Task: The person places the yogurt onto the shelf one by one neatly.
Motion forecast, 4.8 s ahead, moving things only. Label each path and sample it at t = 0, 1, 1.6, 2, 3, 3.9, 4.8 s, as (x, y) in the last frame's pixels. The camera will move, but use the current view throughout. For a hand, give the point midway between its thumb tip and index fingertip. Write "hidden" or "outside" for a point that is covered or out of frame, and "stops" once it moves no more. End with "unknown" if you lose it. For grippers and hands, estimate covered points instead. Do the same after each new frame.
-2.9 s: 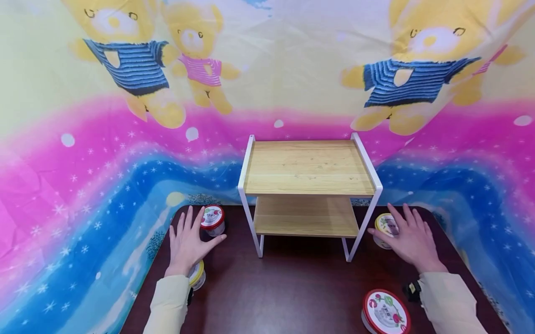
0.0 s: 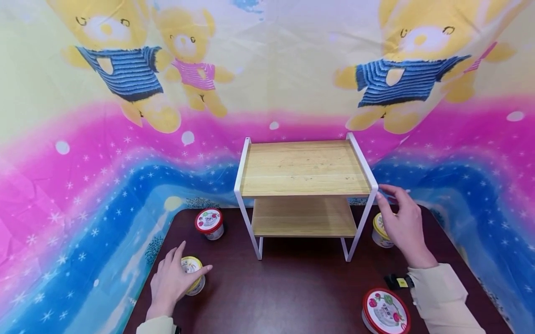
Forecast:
yogurt cup with yellow lid: (192, 275) (191, 274) (189, 274) (189, 274) (186, 272) (190, 270) (194, 263)
left hand: (197, 255) (197, 267) (191, 272) (190, 272) (186, 271) (189, 269) (193, 260)
right hand: (382, 190) (383, 189) (378, 193) (376, 194) (366, 202) (368, 206) (367, 206)

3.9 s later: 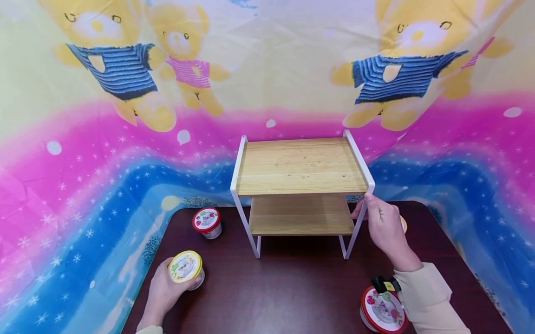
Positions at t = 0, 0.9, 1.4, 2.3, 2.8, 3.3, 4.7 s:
yogurt cup with yellow lid: (187, 270) (191, 263) (193, 256) (199, 251) (203, 247) (206, 244) (218, 242)
left hand: (186, 269) (190, 260) (193, 253) (199, 247) (205, 244) (208, 242) (220, 239)

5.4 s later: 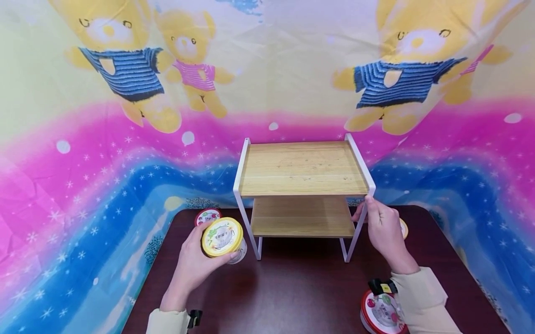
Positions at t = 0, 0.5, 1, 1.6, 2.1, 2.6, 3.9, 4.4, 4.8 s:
yogurt cup with yellow lid: (224, 240) (226, 239) (228, 238) (232, 238) (234, 237) (237, 236) (245, 233) (250, 232) (254, 229)
left hand: (226, 238) (229, 238) (231, 237) (234, 235) (236, 234) (240, 235) (248, 232) (253, 230) (257, 228)

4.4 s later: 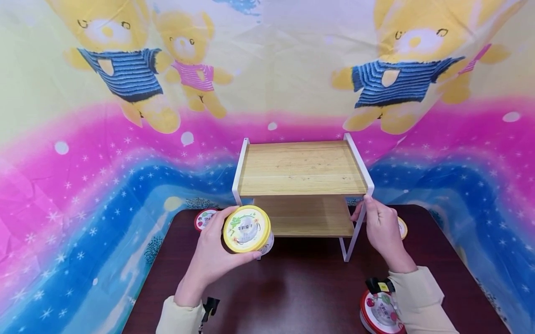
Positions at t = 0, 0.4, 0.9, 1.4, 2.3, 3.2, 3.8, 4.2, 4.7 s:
yogurt cup with yellow lid: (248, 232) (252, 229) (258, 228) (261, 225) (261, 218) (260, 208) (259, 201) (259, 197) (257, 188)
left hand: (252, 230) (256, 228) (261, 227) (264, 225) (263, 218) (264, 208) (261, 201) (261, 197) (260, 188)

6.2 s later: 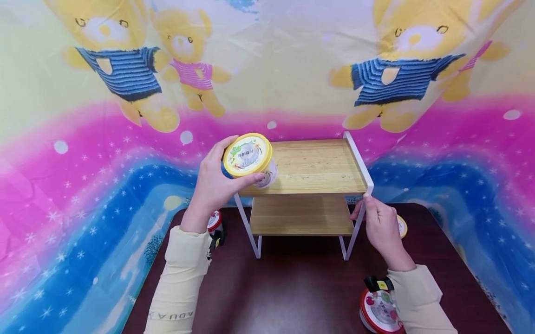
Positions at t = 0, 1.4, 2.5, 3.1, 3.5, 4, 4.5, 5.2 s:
yogurt cup with yellow lid: (250, 161) (256, 159) (259, 161) stops

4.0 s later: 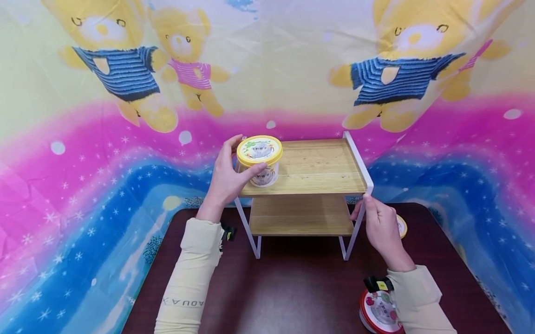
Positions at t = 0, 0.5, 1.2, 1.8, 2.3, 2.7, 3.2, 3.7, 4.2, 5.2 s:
left hand: (255, 149) (255, 151) (252, 153) (246, 156) (235, 160) (225, 166) (219, 174) (214, 183) (207, 190) (196, 201)

